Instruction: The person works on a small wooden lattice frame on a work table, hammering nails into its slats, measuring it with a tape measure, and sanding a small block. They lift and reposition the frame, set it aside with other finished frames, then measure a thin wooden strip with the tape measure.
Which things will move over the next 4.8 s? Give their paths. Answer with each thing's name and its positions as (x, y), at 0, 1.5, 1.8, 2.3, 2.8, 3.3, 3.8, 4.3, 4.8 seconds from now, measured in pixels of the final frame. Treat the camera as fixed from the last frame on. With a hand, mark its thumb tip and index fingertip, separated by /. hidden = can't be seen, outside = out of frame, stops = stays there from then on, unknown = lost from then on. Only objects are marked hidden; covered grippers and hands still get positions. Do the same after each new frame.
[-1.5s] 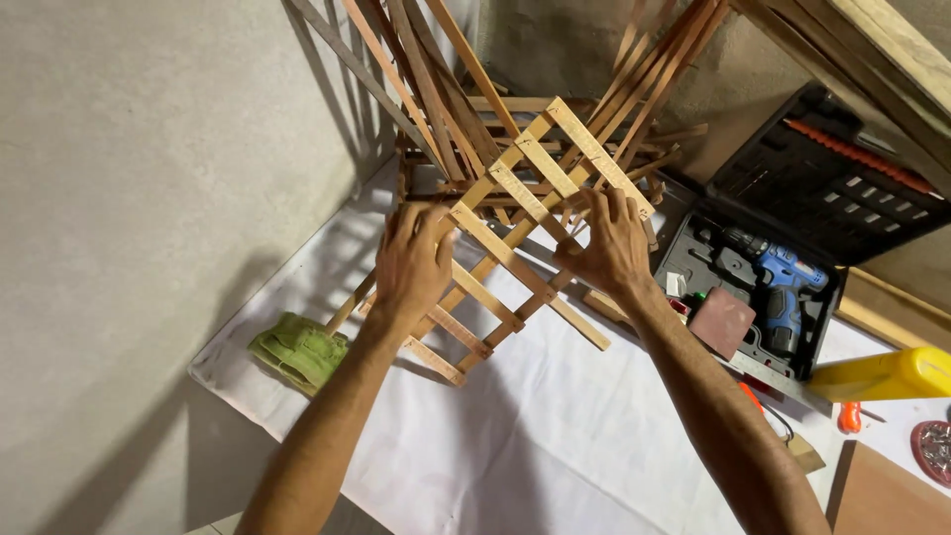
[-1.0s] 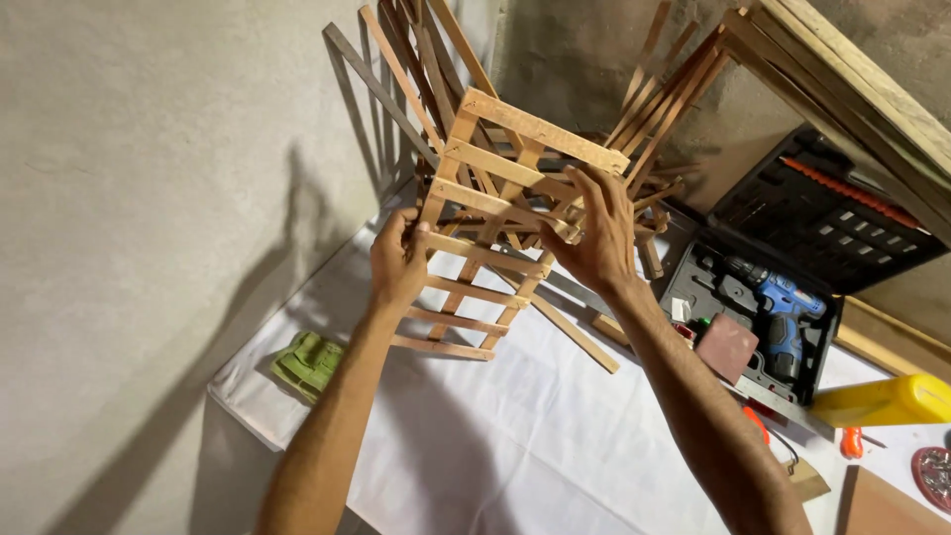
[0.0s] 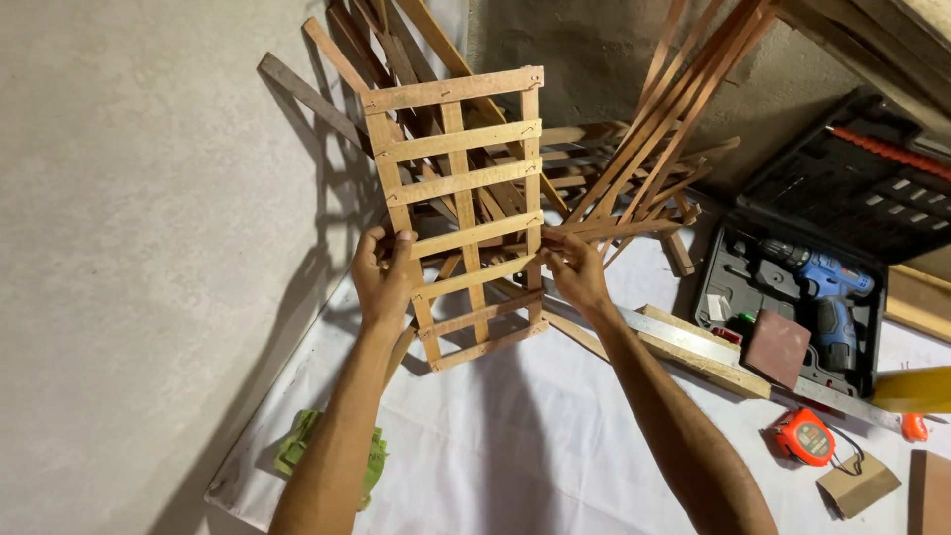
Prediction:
wooden lattice frame: (462, 215) (443, 230) stops
thin wooden strip: (574, 331) (574, 331) (574, 331) (574, 331) (574, 331) (574, 331) (574, 331) (565, 330) (667, 418)
left hand: (408, 235)/(403, 235) (773, 420)/(769, 410) (911, 486)/(902, 474) outside outside (881, 473)/(877, 464) (649, 380)/(642, 364) (605, 373)/(608, 352) (685, 447)/(680, 420)
right hand: (545, 255)/(540, 237) outside outside outside outside (950, 506)/(948, 468) (687, 418)/(684, 392) (647, 394)/(638, 374) (772, 515)/(764, 492)

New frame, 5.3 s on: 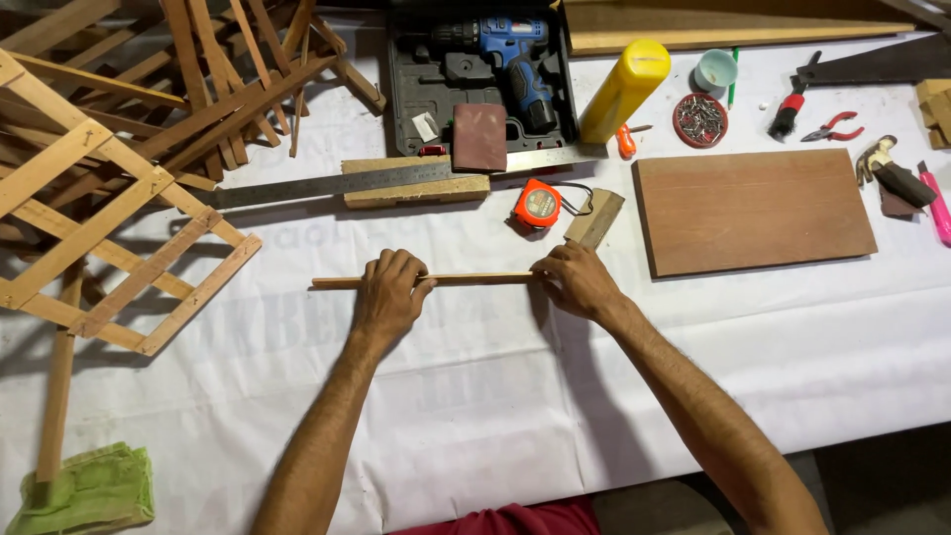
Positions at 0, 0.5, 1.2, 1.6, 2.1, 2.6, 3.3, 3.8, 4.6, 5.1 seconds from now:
orange tape measure: (538, 205) (540, 202) (464, 254) (407, 256) (410, 264) (449, 275) (501, 266) (501, 268) (589, 257) (613, 267)
left hand: (436, 283)/(424, 280) (442, 288)/(420, 288) (424, 259)/(428, 244) (381, 282)/(375, 243) (370, 293)/(372, 249) (355, 276)/(359, 282) (324, 279)/(310, 285) (325, 286)/(311, 288) (435, 274)/(419, 281) (455, 270)/(435, 274)
right hand: (545, 280)/(538, 270) (531, 230)/(544, 191) (460, 255)/(454, 219) (383, 234)/(375, 219) (381, 299)/(381, 252) (426, 302)/(423, 282) (478, 285)/(484, 274) (480, 285)/(488, 273) (571, 268)/(567, 254) (596, 280)/(597, 257)

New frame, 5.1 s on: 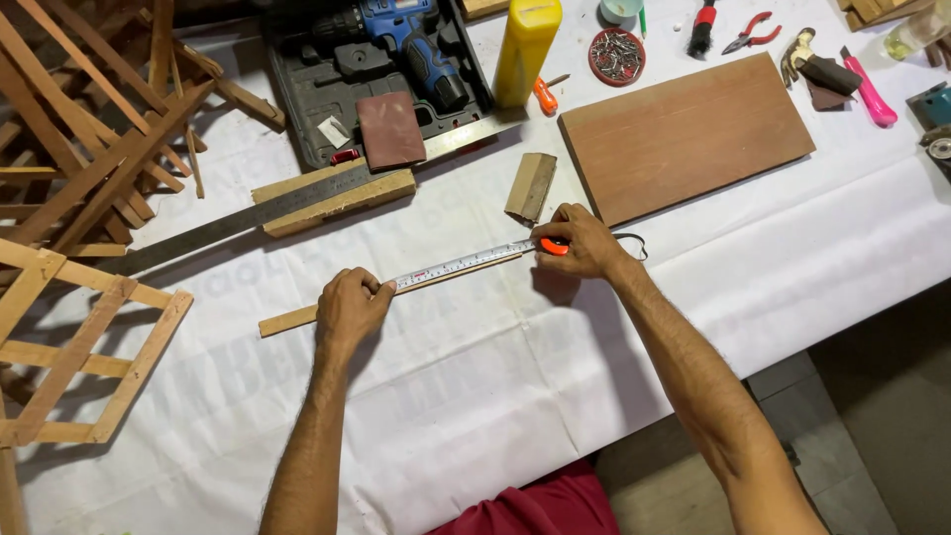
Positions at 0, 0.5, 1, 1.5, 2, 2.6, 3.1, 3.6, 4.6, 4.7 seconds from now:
thin wooden strip: (398, 290) (398, 290) (398, 290) (402, 269) (389, 258) (391, 206) (459, 235) (500, 279) (480, 272) (479, 273)
orange tape measure: (554, 244) (557, 248) (542, 250) (537, 264) (575, 274) stops
left hand: (393, 287)/(375, 296) (397, 287)/(377, 297) (399, 293)/(387, 295) (425, 298)/(414, 281) (405, 279)/(411, 262) (401, 222)/(359, 192) (480, 228)/(461, 210) (498, 274)/(481, 254) (470, 235)/(453, 214) (470, 236)/(448, 209)
right hand: (538, 262)/(535, 238) (541, 262)/(537, 240) (529, 270)/(532, 241) (522, 285)/(532, 252) (498, 260)/(501, 230) (458, 268)/(447, 263) (490, 228)/(477, 207) (513, 272)/(505, 248) (477, 230)/(476, 216) (482, 228)/(479, 208)

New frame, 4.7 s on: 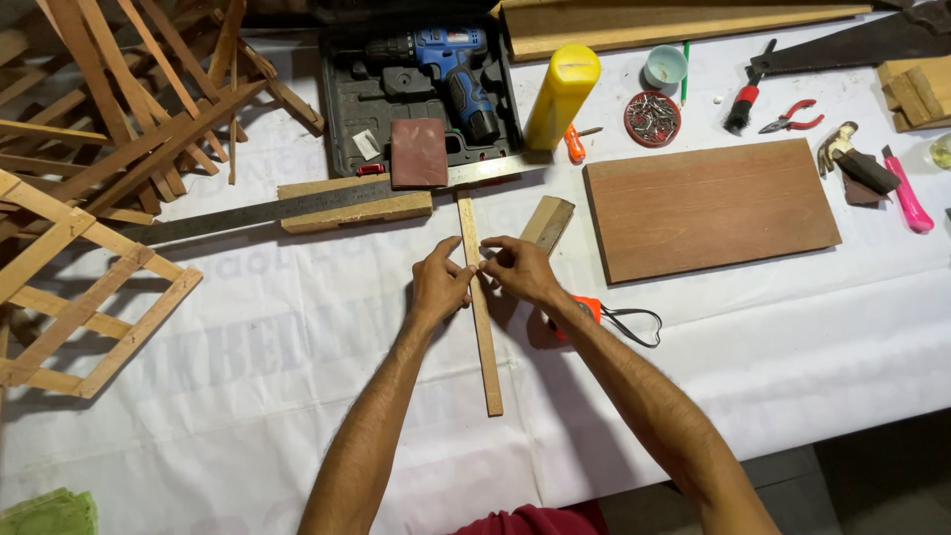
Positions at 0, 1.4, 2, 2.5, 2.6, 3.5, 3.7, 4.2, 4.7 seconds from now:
small tan sanding block: (547, 226) (482, 254) (474, 295) (468, 237) (473, 238) (476, 294) (469, 267) (464, 237) (476, 305)
left hand: (474, 269)/(457, 239) (465, 285)/(462, 272) (438, 316)/(456, 297) (448, 250)/(451, 238) (455, 243)/(453, 239) (450, 332)/(468, 303) (445, 298)/(464, 270) (449, 259)/(459, 235) (455, 335)/(470, 309)
right hand: (487, 263)/(489, 243) (498, 329)/(504, 256) (508, 312)/(477, 289) (502, 248)/(472, 226) (495, 241)/(479, 215) (499, 323)/(479, 295) (493, 292)/(473, 263) (493, 251)/(469, 229) (503, 332)/(481, 304)

